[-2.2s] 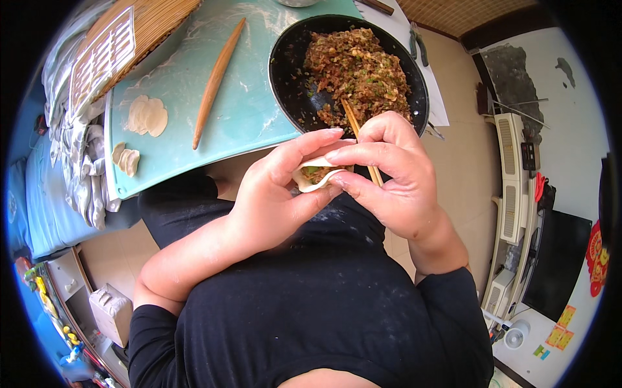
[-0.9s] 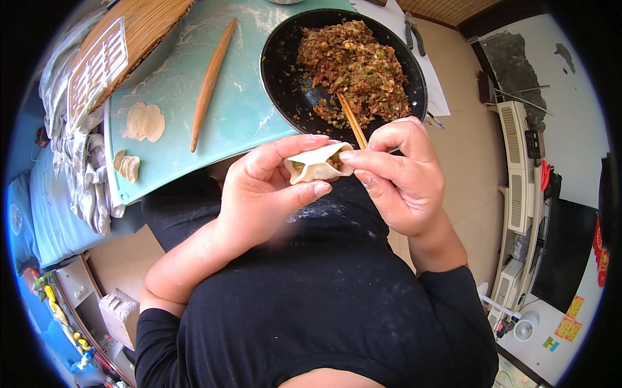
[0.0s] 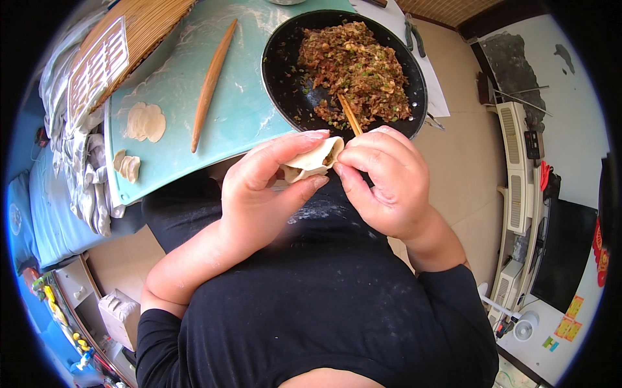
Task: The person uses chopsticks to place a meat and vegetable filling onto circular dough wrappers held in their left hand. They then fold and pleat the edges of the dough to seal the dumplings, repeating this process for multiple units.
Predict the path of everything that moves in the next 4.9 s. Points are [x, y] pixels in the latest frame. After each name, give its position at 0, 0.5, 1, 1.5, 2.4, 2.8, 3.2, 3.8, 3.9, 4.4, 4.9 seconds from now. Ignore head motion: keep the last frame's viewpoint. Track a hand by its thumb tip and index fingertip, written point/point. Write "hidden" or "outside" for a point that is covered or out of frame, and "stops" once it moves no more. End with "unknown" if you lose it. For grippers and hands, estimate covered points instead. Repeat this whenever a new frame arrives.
filled dumpling: [313, 160] [313, 159] [306, 156] [313, 159] [316, 169] [318, 176] [315, 176] [326, 162] [326, 154] [330, 150] [330, 156]
left hand: [316, 179]/[316, 135] [319, 178]/[319, 134] [320, 172]/[315, 128] [322, 178]/[317, 135] [330, 184]/[324, 140] [335, 191]/[328, 140] [330, 188]/[319, 127] [325, 180]/[319, 136] [322, 174]/[317, 135] [312, 168]/[306, 150] [310, 167]/[302, 154]
right hand: [336, 167]/[344, 157] [343, 160]/[345, 142] [334, 162]/[341, 152] [327, 171]/[327, 130] [335, 172]/[328, 149] [340, 171]/[335, 161] [335, 181]/[328, 156] [341, 164]/[342, 150] [342, 167]/[340, 147] [337, 164]/[341, 149] [336, 171]/[340, 158]

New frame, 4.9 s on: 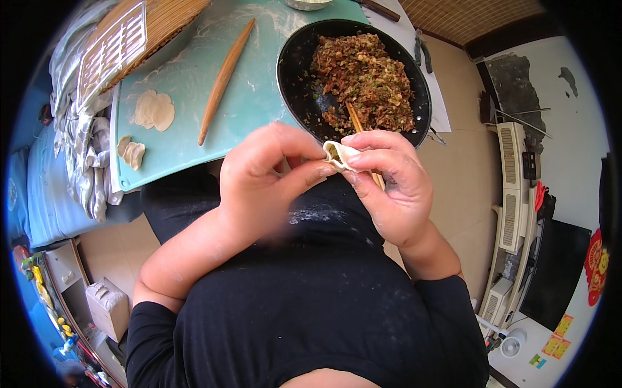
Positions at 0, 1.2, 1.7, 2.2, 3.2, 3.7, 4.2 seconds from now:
filled dumpling: [342, 157] [345, 163] [344, 167] [343, 166] [341, 170] [343, 170] [336, 169]
left hand: [321, 167]/[316, 154] [322, 169]/[331, 154] [326, 172]/[332, 152] [330, 174]/[334, 145] [315, 162]/[314, 155] [322, 171]/[324, 157] [328, 178]/[326, 131]

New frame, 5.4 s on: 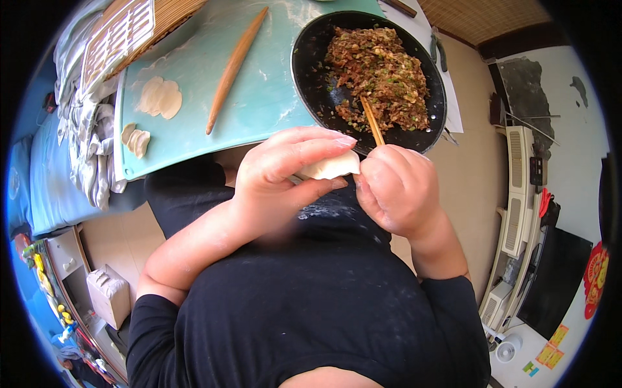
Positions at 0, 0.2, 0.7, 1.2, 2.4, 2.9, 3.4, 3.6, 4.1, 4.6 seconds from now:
filled dumpling: [330, 166] [322, 166] [172, 127] [144, 147] [157, 144] stops
round dough wrapper: [169, 100] [169, 100] [169, 100] [169, 100] [198, 102] [263, 115] [270, 122] [269, 126] [273, 133] [304, 124]
pair of wooden chopsticks: [384, 155] [384, 155] [384, 155] [384, 155] [449, 129] [443, 147] [438, 136] [443, 130] [440, 128] [432, 116]
left hand: [336, 182]/[347, 144] [331, 180]/[343, 144] [190, 126]/[182, 113] [168, 130]/[158, 123] [175, 104]/[192, 86] [240, 109]/[260, 96] [241, 110]/[273, 104] [241, 112]/[274, 107] [246, 119]/[280, 114] [283, 102]/[317, 107]
right hand: [344, 178]/[365, 174] [352, 174]/[361, 169] [404, 157]/[406, 142] [415, 157]/[413, 146] [435, 112]/[427, 108] [436, 134]/[427, 128] [430, 124]/[421, 121] [463, 123]/[445, 121] [431, 112]/[421, 109] [467, 119]/[452, 117]

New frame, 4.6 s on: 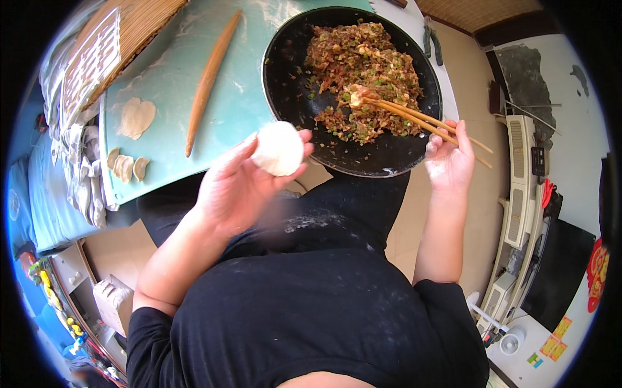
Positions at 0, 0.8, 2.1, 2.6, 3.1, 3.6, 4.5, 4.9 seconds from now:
round dough wrapper: [278, 148] [301, 143] [307, 167] [303, 165] [287, 161] [286, 155] [306, 183] [305, 199]
pair of wooden chopsticks: [426, 122] [424, 171] [408, 150] [404, 148] [425, 153] [372, 176] [369, 205] [369, 205]
left hand: [253, 126]/[294, 125] [289, 132]/[314, 122] [271, 132]/[324, 140] [266, 130]/[320, 137] [269, 142]/[301, 139] [273, 142]/[301, 132] [303, 175]/[327, 156] [320, 222]/[330, 166]
right hand: [465, 123]/[449, 122] [481, 171]/[452, 162] [466, 132]/[443, 134] [458, 129]/[435, 134] [411, 134]/[404, 130] [372, 161]/[362, 149] [325, 209]/[318, 201] [327, 203]/[334, 200]

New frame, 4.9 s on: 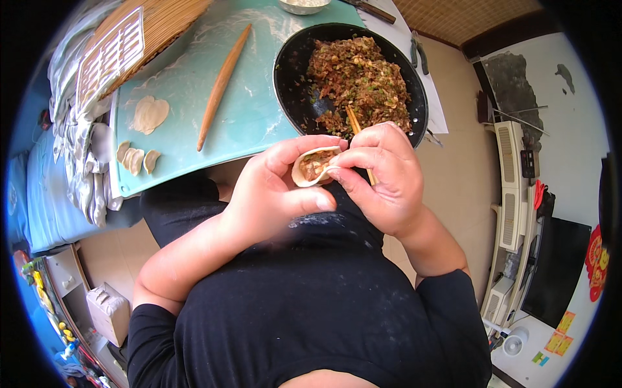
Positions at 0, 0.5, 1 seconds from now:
round dough wrapper: [316, 167] [318, 180] [317, 183]
left hand: [329, 185]/[336, 142] [333, 194]/[334, 139] [333, 197]/[336, 135]
right hand: [334, 172]/[341, 163] [338, 185]/[340, 160] [340, 184]/[339, 176]

